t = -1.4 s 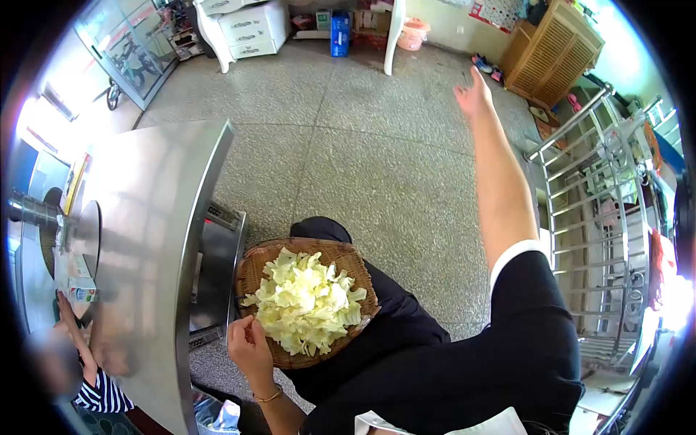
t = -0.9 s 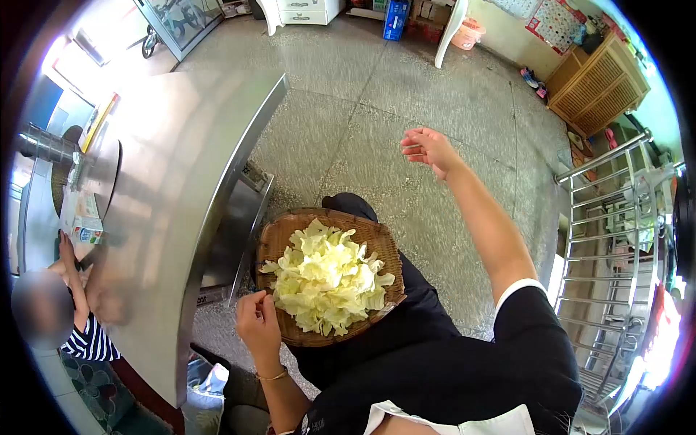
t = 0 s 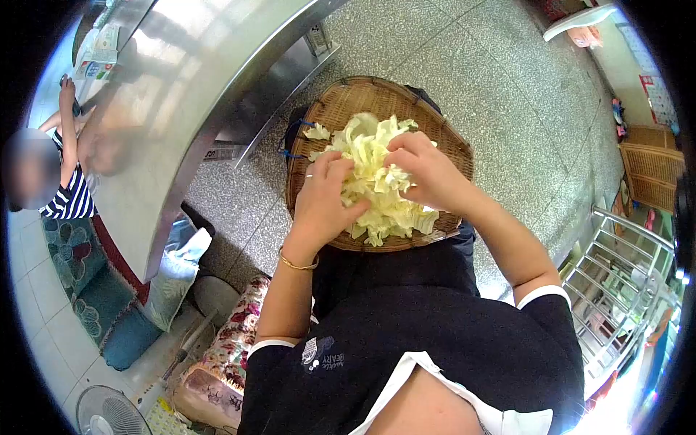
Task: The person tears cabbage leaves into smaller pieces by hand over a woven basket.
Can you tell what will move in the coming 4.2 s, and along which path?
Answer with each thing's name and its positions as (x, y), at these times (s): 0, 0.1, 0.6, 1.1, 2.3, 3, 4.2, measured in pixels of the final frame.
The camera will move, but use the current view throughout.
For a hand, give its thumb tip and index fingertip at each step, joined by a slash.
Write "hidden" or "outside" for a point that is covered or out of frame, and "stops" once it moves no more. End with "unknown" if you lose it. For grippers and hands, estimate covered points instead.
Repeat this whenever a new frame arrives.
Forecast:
left hand: (359, 193)/(348, 159) (340, 196)/(336, 173) (374, 218)/(374, 199) (342, 137)/(332, 130) (364, 208)/(334, 146) (364, 209)/(373, 173) (396, 204)/(394, 185)
right hand: (405, 190)/(388, 166) (412, 187)/(398, 166) (418, 161)/(414, 130) (405, 229)/(374, 180) (391, 162)/(402, 117) (403, 187)/(388, 145) (421, 141)/(418, 127)

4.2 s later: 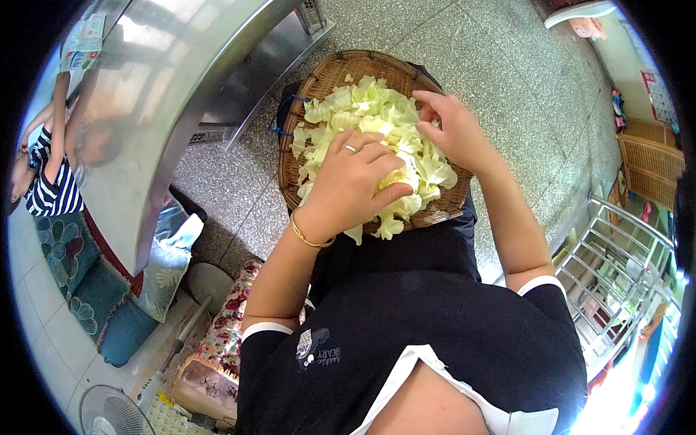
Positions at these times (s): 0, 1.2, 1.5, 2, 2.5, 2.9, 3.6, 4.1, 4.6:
woven bamboo basket: (374, 142) (374, 142) (374, 142) (374, 142) (374, 142) (379, 139) (374, 145) (365, 107) (385, 108)
pile of torn cabbage leaves: (375, 150) (371, 157) (371, 157) (371, 157) (371, 157) (378, 170) (370, 147) (364, 89) (384, 67)
single pale cabbage leaf: hidden (410, 128) (411, 139) (309, 127) hidden hidden hidden hidden hidden
left hand: (397, 184)/(396, 163) (403, 141)/(395, 109) (399, 137)/(405, 126) (316, 128)/(319, 117) (349, 234)/(356, 224) (359, 192)/(360, 168) (286, 142)/(286, 133) (277, 37)/(284, 11) (277, 54)/(363, 29)
right hand: (424, 118)/(420, 103) (429, 132)/(419, 121) (431, 126)/(418, 114) (471, 100)/(466, 88) (461, 170)/(453, 152) (471, 158)/(477, 150) (458, 158)/(450, 158) (440, 179)/(436, 174) (382, 178)/(389, 173)

